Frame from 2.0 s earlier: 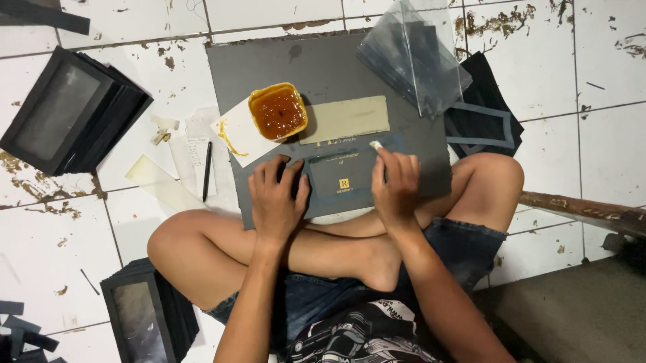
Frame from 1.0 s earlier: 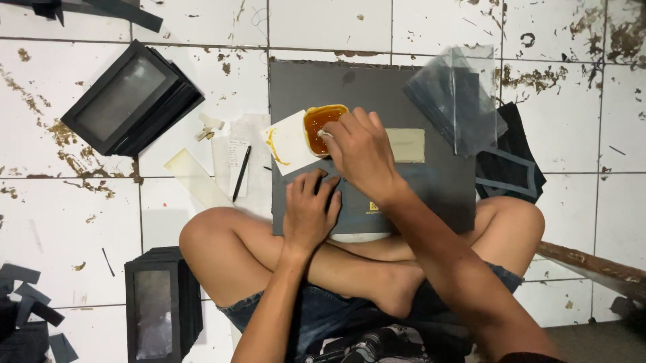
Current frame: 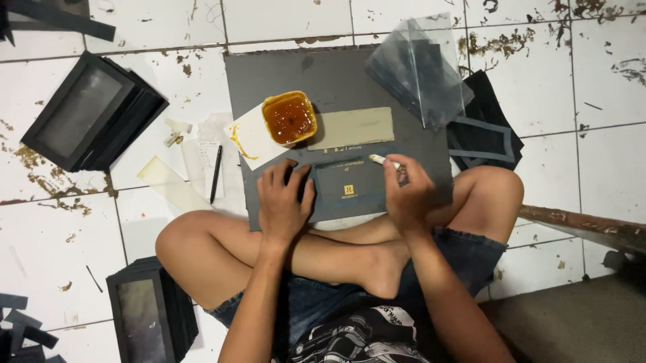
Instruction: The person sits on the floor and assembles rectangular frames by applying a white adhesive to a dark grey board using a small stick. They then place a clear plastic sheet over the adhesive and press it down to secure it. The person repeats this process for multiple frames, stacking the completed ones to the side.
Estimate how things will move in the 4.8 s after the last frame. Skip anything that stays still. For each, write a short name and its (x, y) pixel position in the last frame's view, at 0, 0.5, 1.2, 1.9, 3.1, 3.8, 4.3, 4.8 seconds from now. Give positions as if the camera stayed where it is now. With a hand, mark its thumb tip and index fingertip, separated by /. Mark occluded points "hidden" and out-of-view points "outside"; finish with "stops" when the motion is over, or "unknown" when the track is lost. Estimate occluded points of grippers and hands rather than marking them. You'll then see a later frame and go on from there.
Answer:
small white glue stick: (387, 162) (398, 157) (382, 158) (407, 157) (401, 157) (421, 151) (286, 119) (299, 137)
right hand: (388, 163)/(388, 159) (394, 160)/(395, 156) (381, 165)/(379, 161) (406, 162)/(407, 156) (399, 159)/(400, 153) (420, 157)/(429, 149) (284, 121)/(285, 115) (299, 137)/(299, 133)

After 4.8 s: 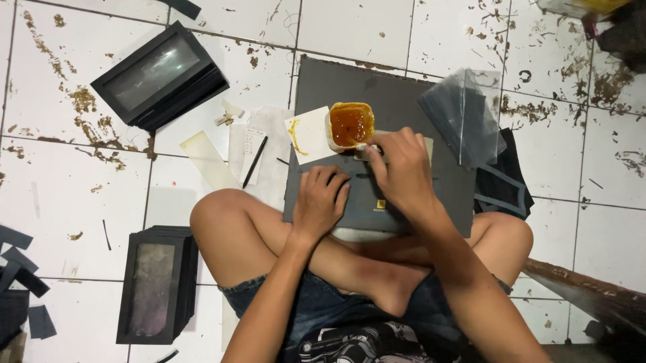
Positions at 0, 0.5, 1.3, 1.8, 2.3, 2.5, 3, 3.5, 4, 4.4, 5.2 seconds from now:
small white glue stick: (367, 148) (390, 175) (368, 187) (366, 210) (364, 214) (380, 217) (377, 216) (377, 212) (369, 212) (371, 213) (355, 126)
left hand: (349, 184)/(350, 177) (350, 167)/(342, 163) (350, 165)/(342, 160) (350, 166)/(342, 158) (350, 166)/(342, 157) (350, 165)/(343, 159) (353, 205)/(349, 185) (352, 207)/(349, 185) (352, 208)/(348, 185) (353, 207)/(348, 185) (350, 212)/(351, 184)
right hand: (367, 148)/(368, 145) (392, 177)/(390, 172) (366, 186)/(367, 185) (363, 207)/(363, 209) (363, 213)/(362, 214) (385, 219)/(384, 214) (376, 222)/(374, 214) (378, 222)/(375, 216) (370, 221)/(367, 216) (373, 223)/(369, 216) (354, 126)/(358, 122)

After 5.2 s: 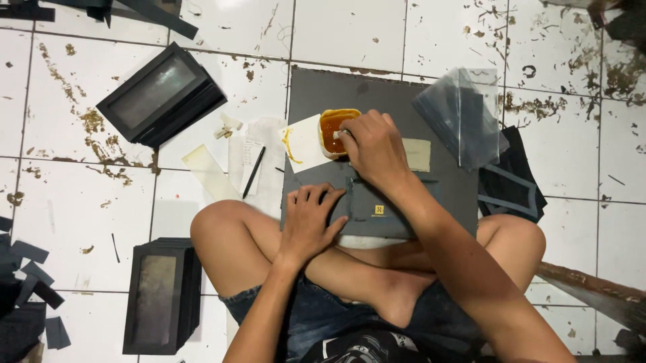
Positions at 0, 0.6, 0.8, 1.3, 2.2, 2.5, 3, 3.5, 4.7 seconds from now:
small white glue stick: (341, 134) (367, 178) (400, 211) (391, 228) (396, 223) (389, 224) (408, 173) (348, 142) (404, 231)
right hand: (341, 134)/(344, 130) (373, 173)/(372, 170) (407, 213)/(406, 204) (389, 229)/(390, 224) (395, 229)/(394, 225) (387, 231)/(385, 229) (407, 179)/(414, 173) (347, 137)/(350, 136) (399, 234)/(403, 228)

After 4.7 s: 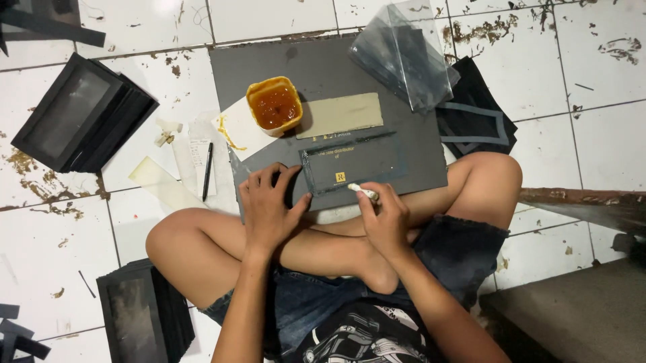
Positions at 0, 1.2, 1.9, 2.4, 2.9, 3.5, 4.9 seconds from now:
small white glue stick: (362, 191) (386, 178) (364, 185) (405, 170) (282, 106) (289, 116) (373, 185)
right hand: (358, 195)/(360, 188) (384, 183)/(384, 178) (363, 188)/(364, 184) (405, 172)/(403, 168) (279, 110)/(279, 101) (288, 117)/(288, 112) (370, 188)/(370, 186)

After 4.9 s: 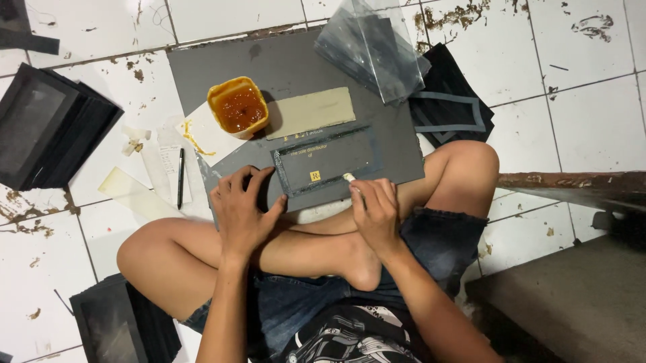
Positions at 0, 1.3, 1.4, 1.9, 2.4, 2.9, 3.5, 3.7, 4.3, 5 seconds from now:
small white glue stick: (352, 182) (391, 170) (395, 166) (388, 168) (385, 174) (393, 167) (395, 142) (333, 116) (243, 105) (396, 139)
left hand: (285, 196)/(273, 170) (287, 196)/(274, 168) (287, 195)/(274, 168) (288, 195)/(274, 168) (288, 194)/(274, 167) (288, 194)/(274, 167) (284, 194)/(277, 169) (281, 194)/(275, 170) (278, 196)/(265, 170) (294, 171)/(297, 161)
right hand: (350, 184)/(349, 183) (389, 170)/(392, 167) (392, 165)/(397, 163) (387, 166)/(391, 167) (381, 176)/(381, 171) (389, 169)/(389, 163) (398, 147)/(400, 138) (334, 123)/(337, 114) (243, 104)/(244, 101) (406, 134)/(402, 131)

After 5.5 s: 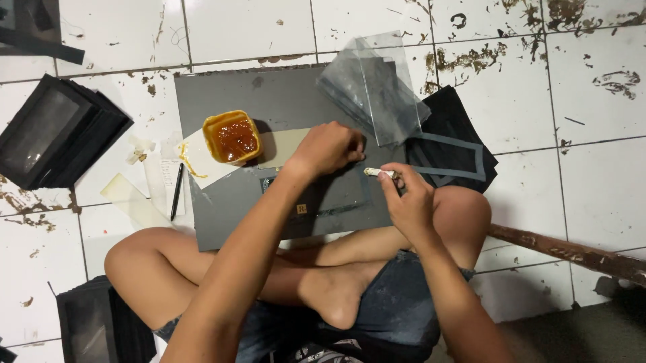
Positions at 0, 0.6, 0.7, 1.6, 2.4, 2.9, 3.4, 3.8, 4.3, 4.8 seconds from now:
small white glue stick: (381, 173) (367, 189) (368, 192) (362, 196) (398, 211) (408, 176) (311, 137) (296, 154) stops
clear plastic sheet: (389, 89) (389, 89) (389, 89) (389, 89) (389, 89) (389, 89) (389, 89) (385, 107) (382, 192) (286, 226)
left hand: (359, 156)/(351, 155) (357, 157)/(351, 153) (358, 156)/(351, 152) (358, 155)/(352, 150) (357, 152)/(351, 151) (301, 186)/(311, 179) (234, 258)/(237, 247) (249, 262)/(253, 250) (336, 231)/(324, 192) (314, 251)/(295, 204)
right hand: (382, 177)/(383, 171) (370, 191)/(370, 186) (372, 193)/(370, 188) (367, 194)/(369, 190) (414, 207)/(410, 202) (401, 182)/(409, 163) (318, 145)/(315, 133) (373, 152)/(392, 120) (408, 216)/(403, 207) (320, 284)/(321, 269)

